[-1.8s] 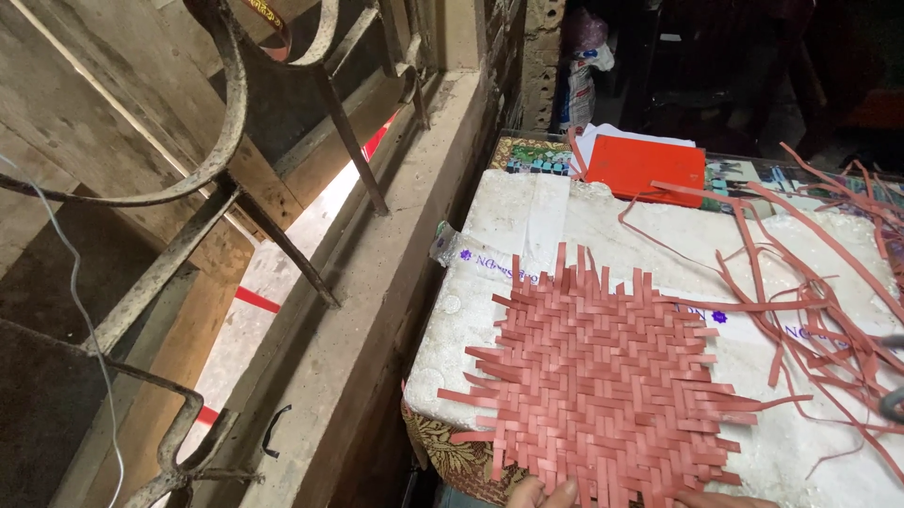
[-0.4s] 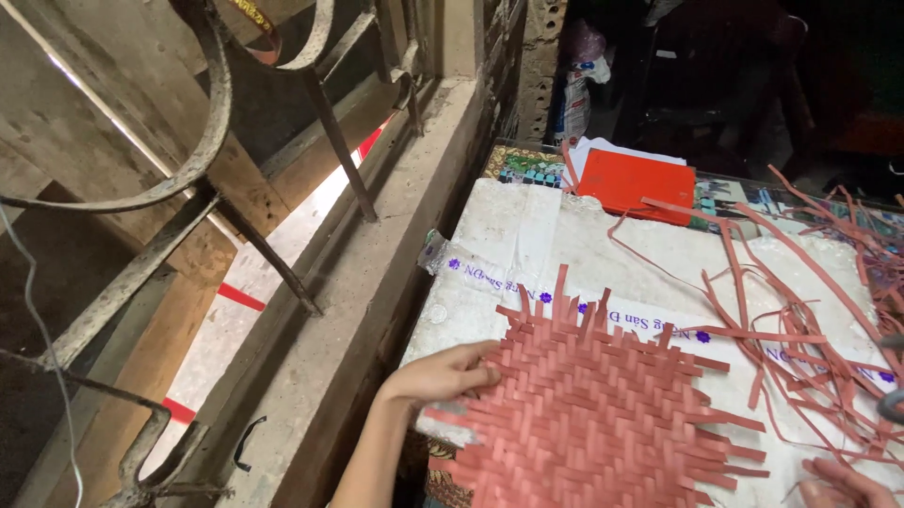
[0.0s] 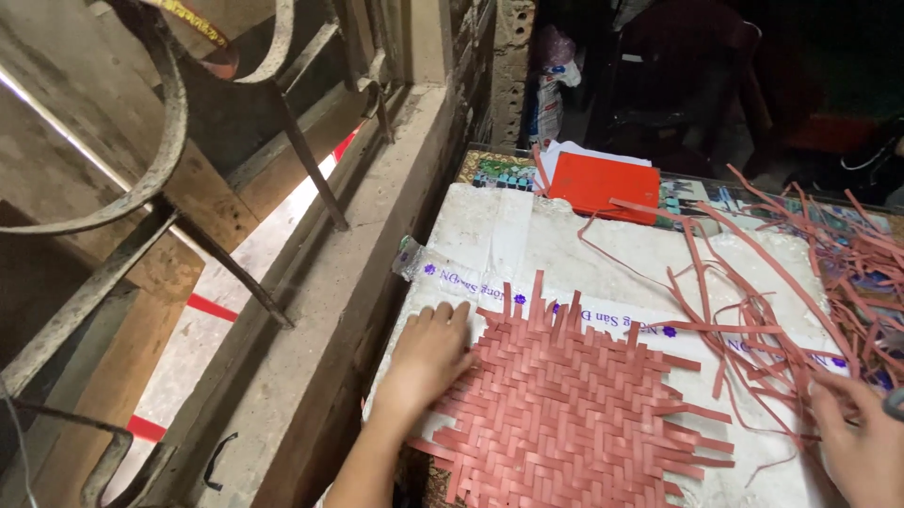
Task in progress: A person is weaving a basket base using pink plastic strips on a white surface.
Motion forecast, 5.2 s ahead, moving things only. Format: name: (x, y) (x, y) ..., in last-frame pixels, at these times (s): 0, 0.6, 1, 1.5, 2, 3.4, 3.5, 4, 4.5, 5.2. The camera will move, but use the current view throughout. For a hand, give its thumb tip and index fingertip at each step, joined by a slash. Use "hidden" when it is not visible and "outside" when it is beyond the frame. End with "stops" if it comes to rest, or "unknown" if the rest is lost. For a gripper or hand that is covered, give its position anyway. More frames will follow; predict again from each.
pink woven basket base: (562, 412) (572, 398) (558, 380) (549, 387) (555, 389) (542, 389) stops
pink plastic strip: (723, 327) (722, 313) hidden hidden hidden hidden (548, 307) (533, 309) (529, 310) (525, 318)
left hand: (474, 356)/(465, 311) (534, 367)/(560, 324) (518, 319)/(529, 288) (522, 388)/(537, 318) (525, 392)/(544, 327) (491, 278)/(503, 268) (494, 281)/(501, 272) (502, 294)/(507, 289) (501, 314)/(511, 301) (500, 316)/(506, 306)
right hand: (819, 387)/(815, 377) (672, 334)/(668, 308) (678, 298)/(678, 274) (587, 376)/(611, 337) (588, 374)/(605, 340) (580, 331)/(578, 347) (560, 323)/(561, 333) (550, 324)/(546, 324) (541, 320)/(536, 318) (544, 321)/(543, 332)

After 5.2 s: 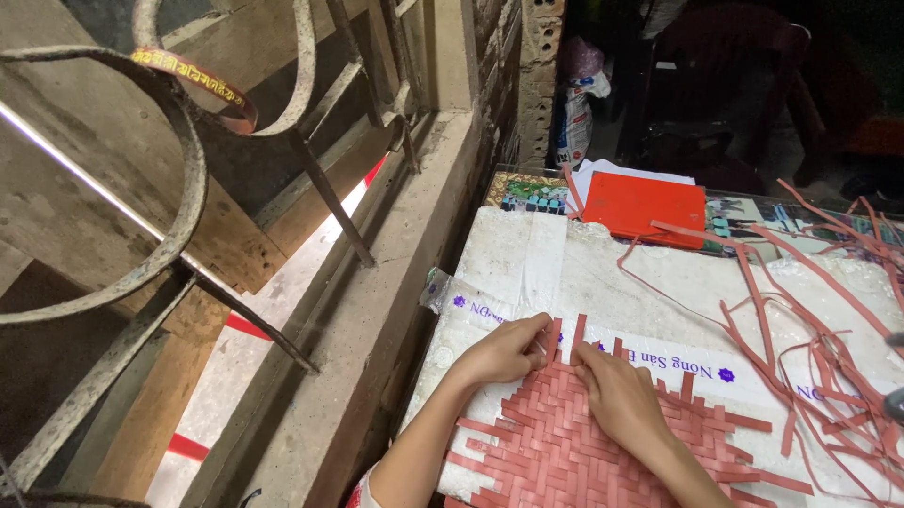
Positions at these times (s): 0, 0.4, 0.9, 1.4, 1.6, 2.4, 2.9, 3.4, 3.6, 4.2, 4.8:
pink plastic strip: (565, 367) (566, 366) (575, 371) (604, 386) (598, 384) (611, 390) (593, 393) (630, 400) (629, 400) (583, 377) (585, 376)
left hand: (536, 358)/(542, 348) (559, 362)/(568, 338) (562, 376)/(568, 366) (559, 380)/(564, 377) (557, 382)/(555, 377) (557, 388)/(560, 377) (558, 387)/(556, 383) (558, 380)/(568, 376) (565, 373)/(565, 372) (560, 372)/(561, 374) (547, 381)/(557, 370)
right hand: (585, 365)/(583, 376) (582, 366)/(578, 369) (584, 377)/(585, 374) (623, 414)/(630, 413) (611, 362)/(608, 389) (579, 363)/(581, 363) (590, 408)/(586, 403) (603, 442)/(573, 403) (611, 446)/(572, 399) (598, 384)/(586, 352) (597, 371)/(618, 387)

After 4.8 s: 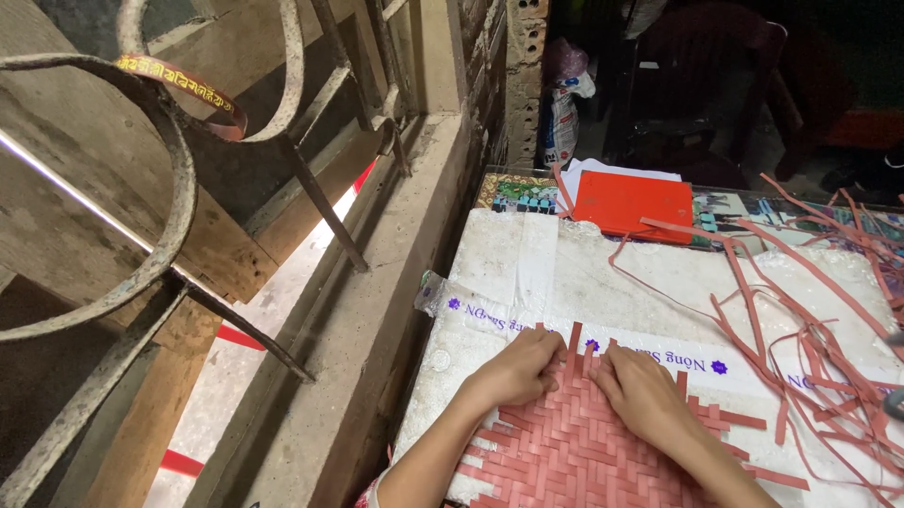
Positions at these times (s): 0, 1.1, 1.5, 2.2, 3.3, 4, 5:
left hand: (543, 380)/(553, 369) (546, 378)/(551, 373) (556, 383)/(550, 376) (545, 345)/(542, 328) (569, 376)/(536, 342) (564, 381)/(552, 300) (561, 381)/(552, 339)
right hand: (593, 369)/(614, 384) (599, 368)/(619, 385) (597, 371)/(617, 383) (601, 371)/(627, 379) (615, 362)/(604, 370) (597, 380)/(581, 368) (574, 363)/(586, 379)

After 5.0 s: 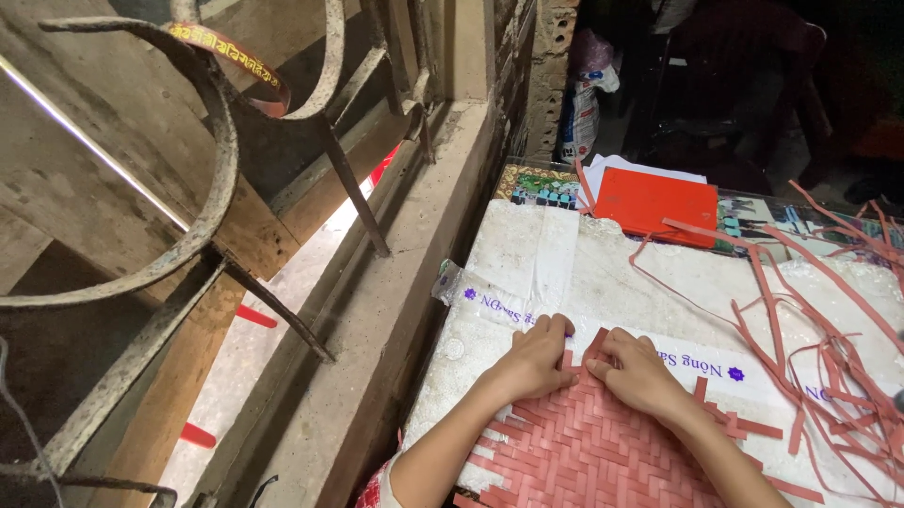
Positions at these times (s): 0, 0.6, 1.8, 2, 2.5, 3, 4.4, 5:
pink plastic strip: (583, 370) (583, 368) (596, 367) (594, 366) (599, 371) (599, 373) (650, 384) (635, 391)
left hand: (577, 378)/(570, 335) (576, 377)/(562, 346) (555, 370)/(573, 361) (561, 371)/(575, 363) (556, 371)/(572, 360) (557, 370)/(575, 359) (619, 386)/(646, 371) (608, 370)/(622, 383)
right hand: (590, 361)/(601, 377) (590, 361)/(604, 375) (619, 375)/(618, 383) (607, 373)/(610, 381) (628, 375)/(623, 382) (638, 381)/(628, 390) (670, 392)/(669, 391) (697, 320)/(660, 335)

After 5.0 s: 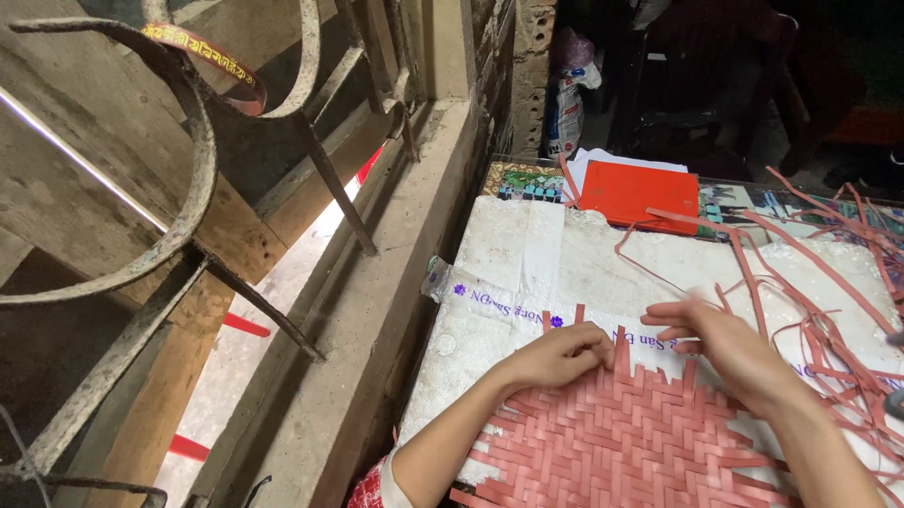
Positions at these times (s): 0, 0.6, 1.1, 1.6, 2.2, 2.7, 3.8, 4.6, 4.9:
left hand: (595, 355)/(609, 367) (600, 359)/(613, 371) (606, 354)/(609, 365) (614, 372)/(611, 369) (595, 371)/(618, 364) (547, 335)/(570, 334) (574, 368)/(559, 362) (569, 369)/(557, 370) (565, 363)/(558, 370)
right hand: (678, 301)/(644, 318) (646, 361)/(635, 350) (641, 396)/(621, 370) (652, 381)/(651, 347) (646, 400)/(650, 383) (645, 403)/(642, 374) (646, 404)/(639, 375) (630, 405)/(637, 375) (632, 405)/(637, 375)

